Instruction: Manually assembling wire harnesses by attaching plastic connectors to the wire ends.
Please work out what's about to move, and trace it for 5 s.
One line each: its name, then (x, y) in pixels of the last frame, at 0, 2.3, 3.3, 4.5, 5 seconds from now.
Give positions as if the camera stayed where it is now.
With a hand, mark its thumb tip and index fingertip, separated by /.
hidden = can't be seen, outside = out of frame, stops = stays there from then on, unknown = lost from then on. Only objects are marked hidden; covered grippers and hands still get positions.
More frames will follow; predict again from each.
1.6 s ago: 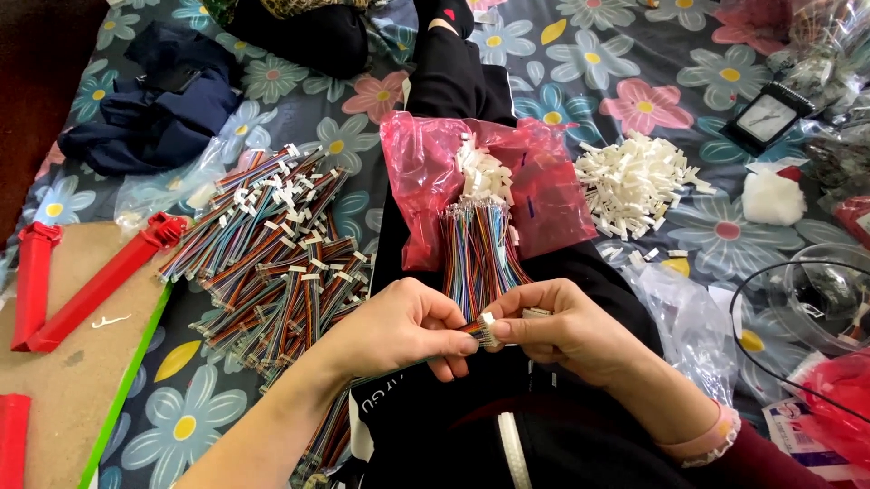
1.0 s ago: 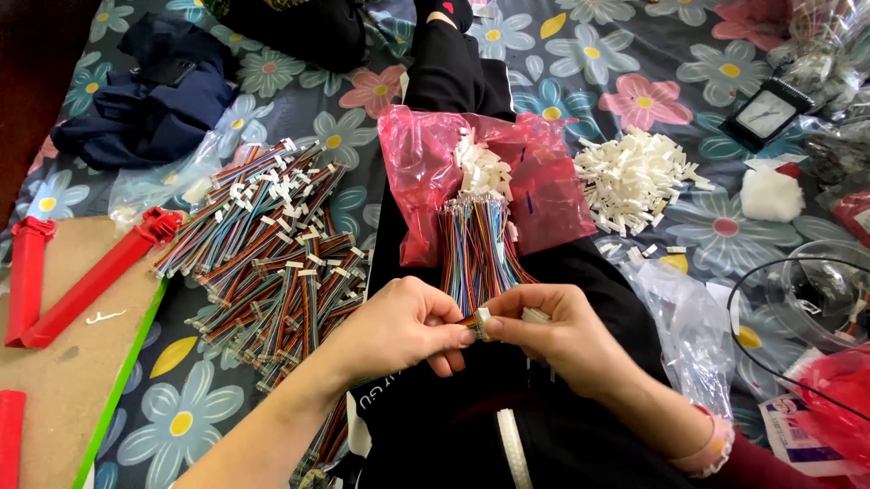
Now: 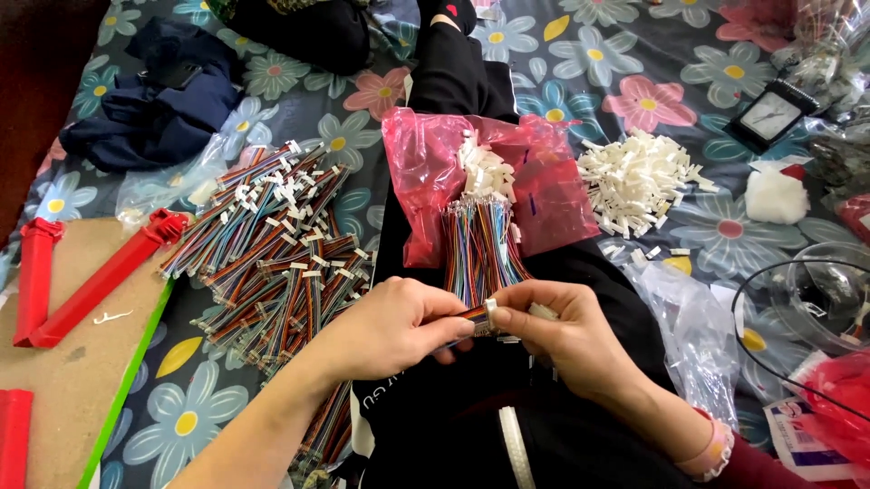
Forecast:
multicolored ribbon cable: (468, 316) (447, 295) (280, 230) hidden hidden
pink plastic bag: (485, 183) (485, 183) (485, 183) (493, 154) (489, 167)
bundle of multicolored wires: (481, 258) (481, 258) (481, 258) (507, 261) (505, 256)
small white plastic connector: (491, 314) (510, 280) (311, 219) hidden hidden
left hand: (471, 331)/(478, 348) (492, 298)/(479, 294) (321, 259)/(299, 235) (464, 247)/(447, 256) (543, 333)/(517, 278)
right hand: (493, 317)/(490, 308) (512, 279)/(503, 274) (597, 229)/(579, 238) (530, 239)/(524, 238) (562, 216)/(582, 256)

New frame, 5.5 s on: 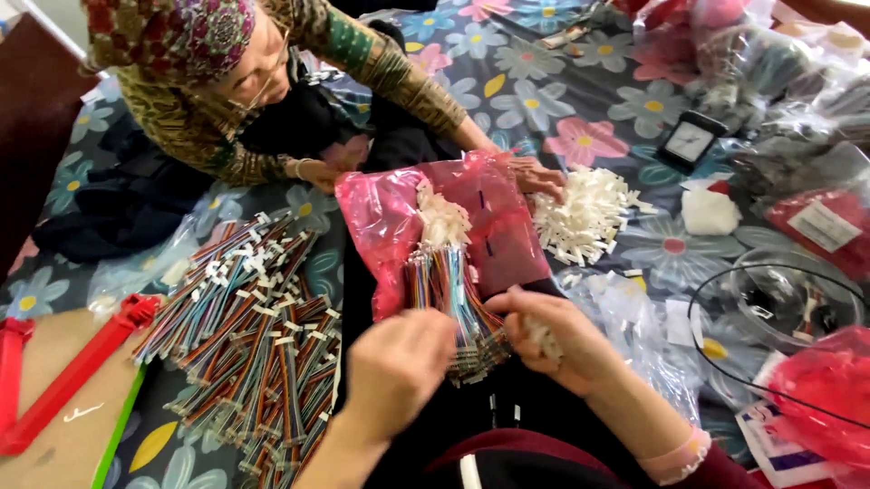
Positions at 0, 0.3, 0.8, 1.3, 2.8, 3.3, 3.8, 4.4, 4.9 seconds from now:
multicolored ribbon cable: hidden hidden (445, 300) (415, 323) (397, 401) (393, 397) (397, 416) (381, 415) (359, 413)
bundle of multicolored wires: (451, 307) (431, 308) stops
handful of white connectors: (544, 340) hidden hidden hidden hidden (495, 343) (483, 364) (487, 393) hidden
left hand: (451, 330)/(448, 328) (488, 362)/(466, 343) (467, 351)/(482, 336) (419, 300)/(436, 304) (447, 336)/(452, 340) (433, 334)/(441, 337) (446, 380)/(454, 386) (431, 384)/(441, 396) (415, 391)/(414, 409)
right hand: (513, 291)/(487, 308) (470, 330)/(485, 356) (457, 361)/(488, 387) (450, 384)/(444, 402) (451, 292)/(434, 313) (483, 278)/(432, 296) (448, 332)/(420, 318) (444, 373)/(426, 366) (443, 372)/(422, 366)

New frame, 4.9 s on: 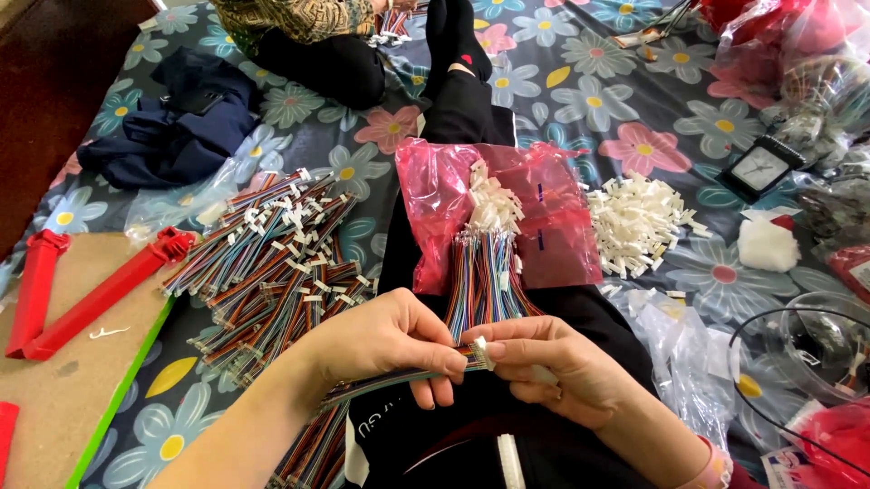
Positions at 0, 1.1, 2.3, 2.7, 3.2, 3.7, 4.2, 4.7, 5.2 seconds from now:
multicolored ribbon cable: (401, 378) (398, 382) (418, 343) (461, 301) (461, 294) (465, 301) (483, 290) stops
handful of white connectors: hidden (519, 349) (529, 320) (536, 293) stops
small white plastic connector: (483, 350) (477, 358) (488, 317) (498, 287) stops
left hand: (465, 367)/(458, 384) (461, 375)/(450, 387) (475, 334)/(479, 348) (478, 303)/(479, 324) (476, 286)/(483, 301) (479, 290)/(474, 298) (483, 298)/(478, 292) (475, 290)/(461, 295) (470, 292)/(463, 287)
right hand: (487, 354)/(465, 344) (484, 361)/(463, 349) (487, 326)/(487, 312) (495, 295)/(497, 282) stops

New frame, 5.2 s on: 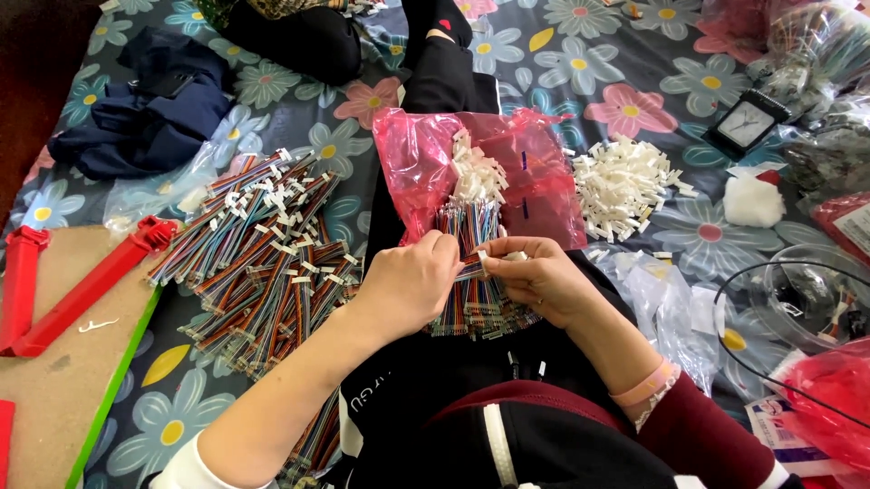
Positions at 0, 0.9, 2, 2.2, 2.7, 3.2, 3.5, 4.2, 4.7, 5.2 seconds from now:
handful of white connectors: (515, 257) (518, 257) (518, 259) (516, 260) (517, 261) (519, 260) (520, 260) (542, 264) hidden hidden
left hand: (454, 266)/(447, 261) (454, 268)/(451, 266) (468, 265)/(465, 255) (465, 277)/(459, 288) (466, 267)/(461, 274) (460, 269)/(465, 271) (462, 267)/(467, 275) (505, 303)/(464, 288) (484, 284)/(469, 293) (469, 264)/(462, 268)
right hand: (481, 262)/(477, 256) (485, 261)/(478, 255) (485, 264)/(480, 257) (484, 267)/(478, 255) (482, 261)/(479, 249) (484, 264)/(479, 255) (489, 265)/(482, 257) (534, 211)/(508, 228) (523, 229)/(509, 233) (473, 279)/(489, 318)

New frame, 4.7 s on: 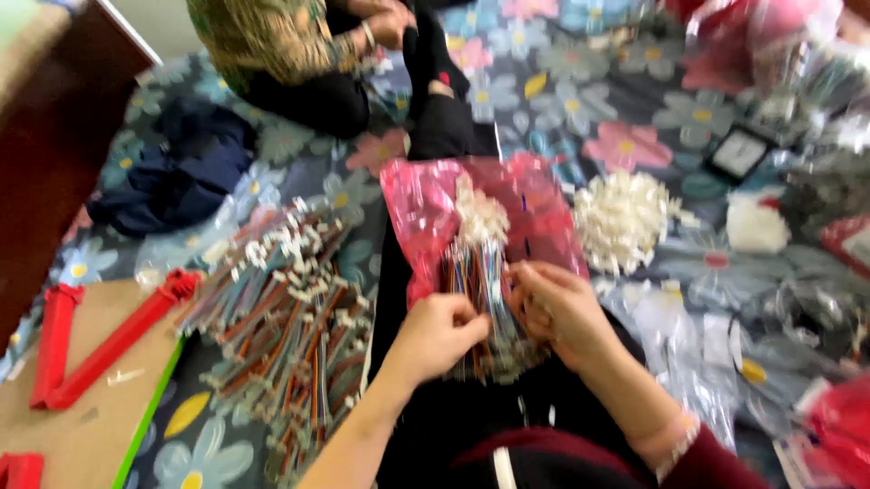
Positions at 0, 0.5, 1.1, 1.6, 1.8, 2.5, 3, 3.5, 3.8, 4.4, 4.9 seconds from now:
multicolored ribbon cable: hidden (471, 266) (455, 271) (446, 283) (426, 288) (443, 364) (443, 366) (445, 366) (443, 366) (417, 338) (422, 362)
handful of white connectors: hidden hidden hidden hidden hidden hidden hidden hidden hidden (511, 306) (512, 330)
left hand: (489, 322)/(476, 332) (472, 305)/(466, 309) (486, 317)/(496, 301) (461, 288)/(475, 290) (400, 245)/(419, 249) (479, 311)/(487, 311) (481, 316)/(487, 316) (489, 318)/(488, 325) (493, 316)/(487, 321) (441, 279)/(455, 283) (469, 317)/(475, 324)
right hand: (524, 267)/(511, 271) (477, 318)/(495, 356) (477, 328)/(502, 347) (471, 336)/(481, 352) (463, 343)/(472, 361) (479, 265)/(459, 283) (451, 279)/(447, 288) (465, 274)/(457, 290) (465, 276)/(457, 283) (499, 277)/(473, 268) (473, 291)/(463, 293)

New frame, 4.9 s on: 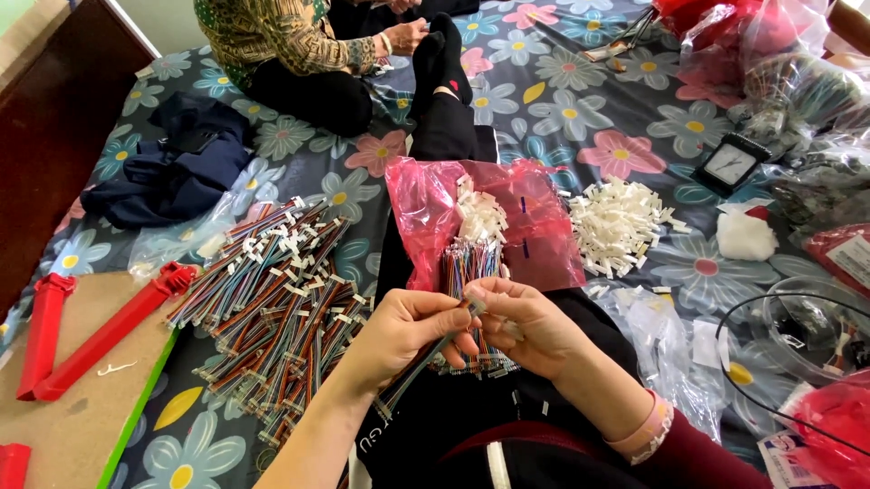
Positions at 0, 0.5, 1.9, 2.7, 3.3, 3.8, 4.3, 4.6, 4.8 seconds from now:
multicolored ribbon cable: (423, 357) (418, 354) (395, 357) (393, 359) (394, 361) (398, 359) (425, 339) (429, 344) (432, 336)
small white plastic connector: (474, 303) (473, 307) (469, 319) stops
left hand: (471, 313)/(477, 320) (466, 313)/(474, 317) (457, 337)/(458, 349) (453, 341)/(454, 352) (453, 344)/(455, 352) (454, 339)/(456, 351) (443, 331)/(447, 351) (449, 336)/(453, 355) (453, 333)/(457, 356)
right hand: (474, 289)/(464, 291) (475, 302)/(458, 296) (481, 327)/(470, 313) (474, 330)/(465, 314) (472, 327)/(467, 317) (465, 324)/(464, 318) stops

